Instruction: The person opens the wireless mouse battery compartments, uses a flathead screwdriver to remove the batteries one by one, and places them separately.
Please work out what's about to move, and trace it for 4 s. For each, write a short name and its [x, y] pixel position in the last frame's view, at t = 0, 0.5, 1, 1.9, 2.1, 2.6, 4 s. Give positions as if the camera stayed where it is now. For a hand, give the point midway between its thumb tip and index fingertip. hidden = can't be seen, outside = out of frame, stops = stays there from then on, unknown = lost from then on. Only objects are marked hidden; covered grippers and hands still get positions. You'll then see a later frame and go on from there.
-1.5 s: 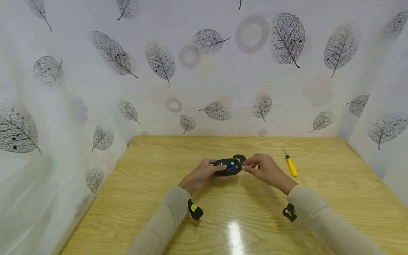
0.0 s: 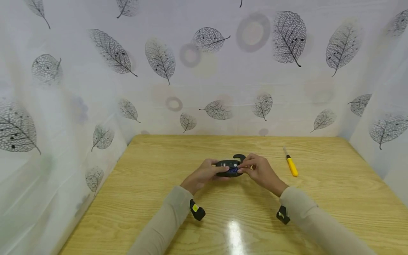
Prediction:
blue battery: [233, 170] [233, 171] [234, 170] [234, 170] [234, 170] [233, 169] [241, 164]
right hand: [238, 170] [238, 171] [239, 169] [238, 171] [238, 170] [237, 170] [246, 162]

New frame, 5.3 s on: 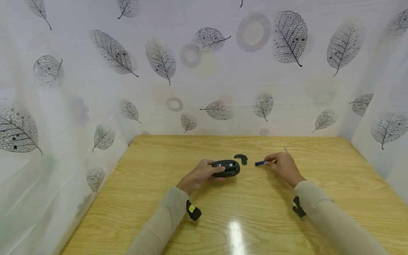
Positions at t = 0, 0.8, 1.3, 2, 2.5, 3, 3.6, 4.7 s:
black wireless mouse: [225, 169] [225, 169] [225, 169] [224, 169] [224, 169] [221, 172] [219, 175] [218, 174]
left hand: [223, 167] [223, 167] [223, 168] [223, 167] [222, 167] [220, 170] [217, 172] [215, 170]
right hand: [265, 162] [266, 162] [267, 163] [267, 162] [270, 161] [271, 161] [271, 162] [274, 164]

